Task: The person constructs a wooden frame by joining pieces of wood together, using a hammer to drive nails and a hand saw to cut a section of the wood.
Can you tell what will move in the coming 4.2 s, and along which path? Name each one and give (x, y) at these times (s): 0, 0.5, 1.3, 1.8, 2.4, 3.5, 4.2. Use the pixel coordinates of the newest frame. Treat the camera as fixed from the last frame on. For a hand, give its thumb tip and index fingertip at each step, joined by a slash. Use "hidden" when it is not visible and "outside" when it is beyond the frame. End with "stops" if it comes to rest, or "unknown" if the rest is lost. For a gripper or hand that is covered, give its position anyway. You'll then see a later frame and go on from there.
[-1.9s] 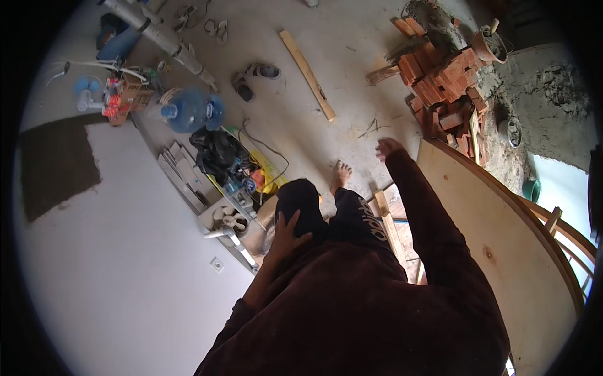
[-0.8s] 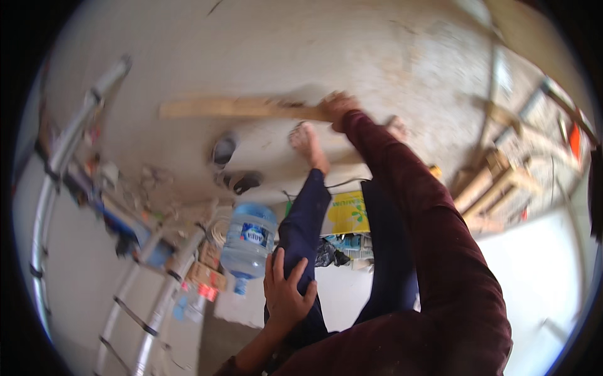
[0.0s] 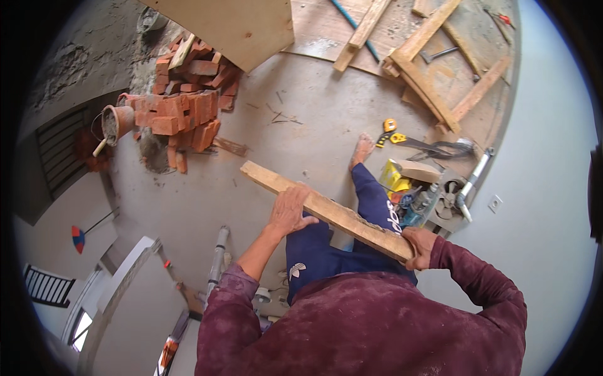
wooden plank with a rough bark edge: (328, 211) (249, 205) (238, 215) (235, 205) (344, 96) (499, 36) (467, 44)
metal nail: hidden hidden (304, 128) (342, 145) (388, 169) (523, 175) (516, 102)
metal nail: hidden hidden (302, 129) (342, 148) (388, 172) (526, 177) (518, 103)
left hand: (309, 220)/(307, 193) (236, 224)/(233, 218) (275, 163)/(269, 165) (239, 228)/(233, 221) (332, 119)/(310, 116) (495, 31)/(503, 21) (464, 39)/(471, 33)
right hand: (408, 265)/(406, 247) (308, 124)/(308, 123) (307, 130)/(306, 130) (343, 153)/(343, 155) (396, 185)/(397, 180) (528, 183)/(522, 185) (516, 107)/(513, 107)

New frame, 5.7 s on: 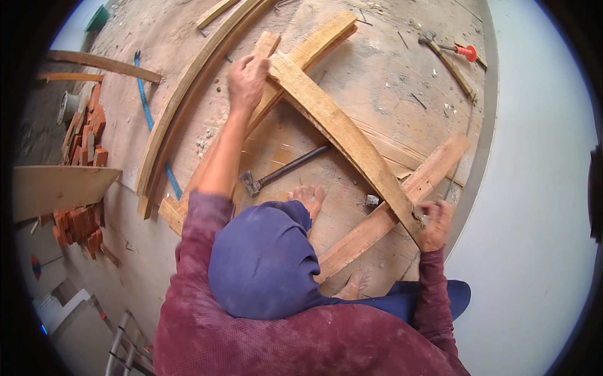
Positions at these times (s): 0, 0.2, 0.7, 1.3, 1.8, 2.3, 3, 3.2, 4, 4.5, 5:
wooden plank with a rough bark edge: (347, 134) (344, 133) (344, 133) (344, 133) (344, 133) (344, 133) (344, 133) (344, 133) (344, 123) (336, 124) (348, 126)
hatchet-style hammer with dark handle: (281, 170) (281, 170) (281, 170) (283, 175) (341, 176) (344, 102) (310, 65) (316, 71) (356, 140) (349, 134) (373, 117)
metal nail: hidden (322, 174) (256, 140) (244, 87) (272, 50) (275, 65) (279, 67) (283, 65) (274, 69) stops
metal nail: hidden (326, 180) (277, 153) (307, 172) (331, 187) stops
left hand: (267, 64)/(262, 65) (309, 156)/(312, 144) (266, 145)/(274, 141) (233, 94)/(240, 87) (279, 57)/(280, 55) (280, 68)/(281, 66) (281, 66)/(281, 67) (284, 66)/(285, 66) (269, 101)/(261, 86) (287, 93)/(255, 78) (304, 88)/(265, 76)
right hand: (430, 206)/(428, 201) (334, 188)/(327, 188) (274, 159)/(270, 163) (300, 168)/(297, 165) (351, 230)/(350, 218) (350, 154)/(352, 147) (335, 97)/(347, 100) (336, 100)/(345, 100) (369, 174)/(372, 165) (364, 171)/(370, 161) (374, 151)/(382, 144)

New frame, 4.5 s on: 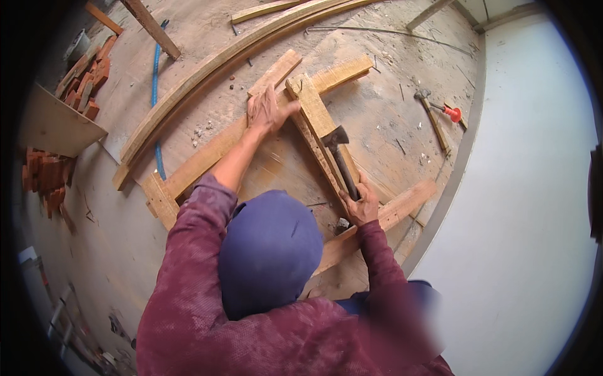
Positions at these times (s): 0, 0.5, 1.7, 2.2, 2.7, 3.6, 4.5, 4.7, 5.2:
wooden plank with a rough bark edge: (333, 150) (342, 155) (343, 159) (343, 155) (344, 155) (339, 159) stops
hatchet-style hammer with dark handle: (341, 162) (365, 152) (405, 161) (355, 90) (452, 70) (448, 58) (470, 66) (341, 93) (344, 84)
left hand: (301, 112)/(277, 89) (318, 111)/(286, 90) (364, 169)/(347, 159) (361, 164)/(351, 160) (361, 164)/(351, 162) (354, 164)/(344, 163) stops
right hand: (347, 195)/(355, 189) (361, 180)/(369, 176) (404, 190)/(396, 192) (363, 112)/(369, 118) (396, 87)/(378, 96) (415, 80)/(388, 83) (408, 60)/(404, 72) (367, 107)/(368, 106) (370, 104)/(366, 99)

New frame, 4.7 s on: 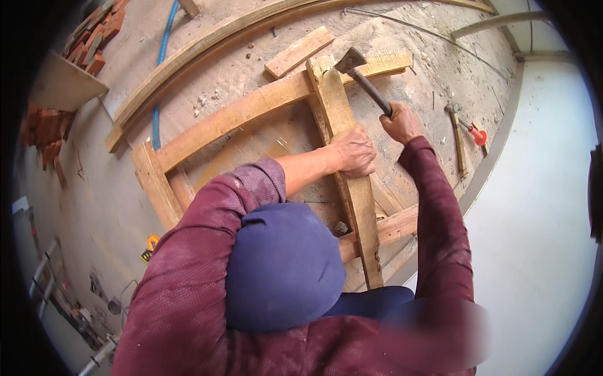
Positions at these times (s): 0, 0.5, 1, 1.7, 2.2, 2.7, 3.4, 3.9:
wooden plank with a rough bark edge: (352, 158) (350, 160) (348, 160) (350, 161) (347, 160) (355, 179) (363, 203) (364, 200)
hatchet-style hammer with dark handle: (366, 85) (371, 76) (378, 47) (356, 88) (360, 61) (432, 170) (365, 272) (397, 279)
left hand: (368, 165)/(357, 162) (367, 167)/(355, 163) (362, 167)/(348, 163) (365, 166)/(354, 163) (362, 163)/(350, 159) (362, 177)/(367, 160) (344, 183)/(373, 179) (315, 200)/(315, 189)
right hand: (392, 108)/(393, 106) (395, 104)/(393, 97) (400, 88)/(398, 89) (397, 96)/(394, 95) (392, 96)/(390, 89) (413, 190)/(416, 184) (368, 298)/(376, 287) (376, 308)/(371, 300)

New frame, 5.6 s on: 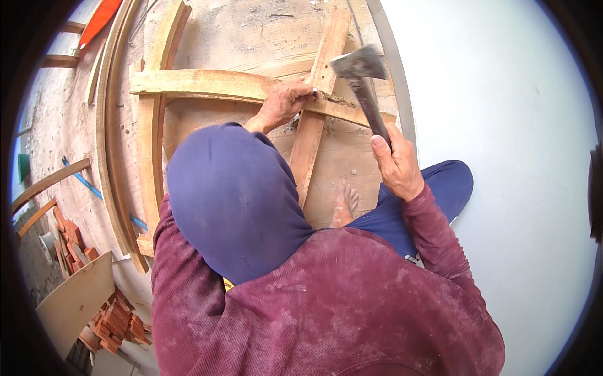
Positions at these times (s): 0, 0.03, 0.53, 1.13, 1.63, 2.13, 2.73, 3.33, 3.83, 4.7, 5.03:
wooden plank with a rough bark edge: (269, 89) (269, 89) (269, 89) (263, 88) (257, 83) (256, 88) (259, 90) (259, 90) (259, 90) (265, 89) (264, 92)
hatchet-style hammer with dark handle: (367, 102) (360, 103) (345, 97) (314, 60) (303, 57) (302, 30) (375, 86) (372, 84) (362, 113) (349, 156) (342, 138)
left hand: (311, 99)/(314, 96) (311, 99)/(314, 96) (314, 103)/(316, 97) (282, 101)/(271, 80) (285, 107)/(274, 81) (285, 110)/(274, 75) (168, 111)/(141, 109) (157, 109)/(139, 108) (153, 103)/(140, 103) (273, 74)/(253, 83) (270, 74)/(252, 84)
right hand: (375, 136)/(374, 136) (374, 138)/(374, 136) (368, 130)/(373, 128) (326, 47)/(319, 47) (326, 51)/(316, 50) (332, 34)/(327, 31) (388, 113)/(384, 106) (380, 114)/(381, 109) (361, 145)/(362, 141) (372, 164)/(365, 148) (368, 153)/(363, 136)

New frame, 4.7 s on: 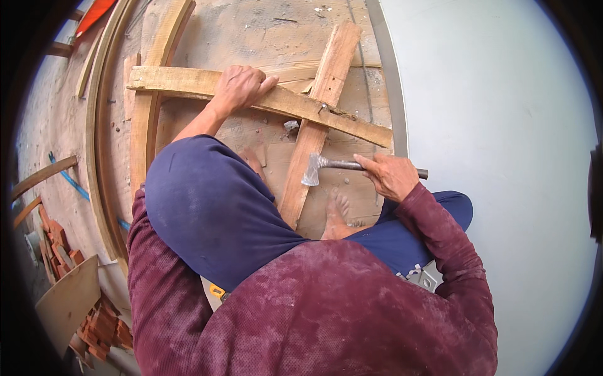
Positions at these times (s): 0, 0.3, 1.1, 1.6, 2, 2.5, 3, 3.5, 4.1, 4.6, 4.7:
hatchet-style hammer with dark handle: (347, 165) (340, 148) (387, 109) (376, 100) (363, 125) (457, 125) (419, 115) (353, 130) (378, 87) (398, 61) (559, 105)
right hand: (369, 174)/(362, 158) (364, 164)/(361, 147) (389, 99)/(377, 106) (374, 113)/(370, 121) (369, 156)/(373, 152) (411, 152)/(399, 145) (399, 152)/(395, 153) (371, 152)/(374, 149) (394, 136)/(392, 135) (407, 124)/(399, 126) (524, 118)/(475, 102)

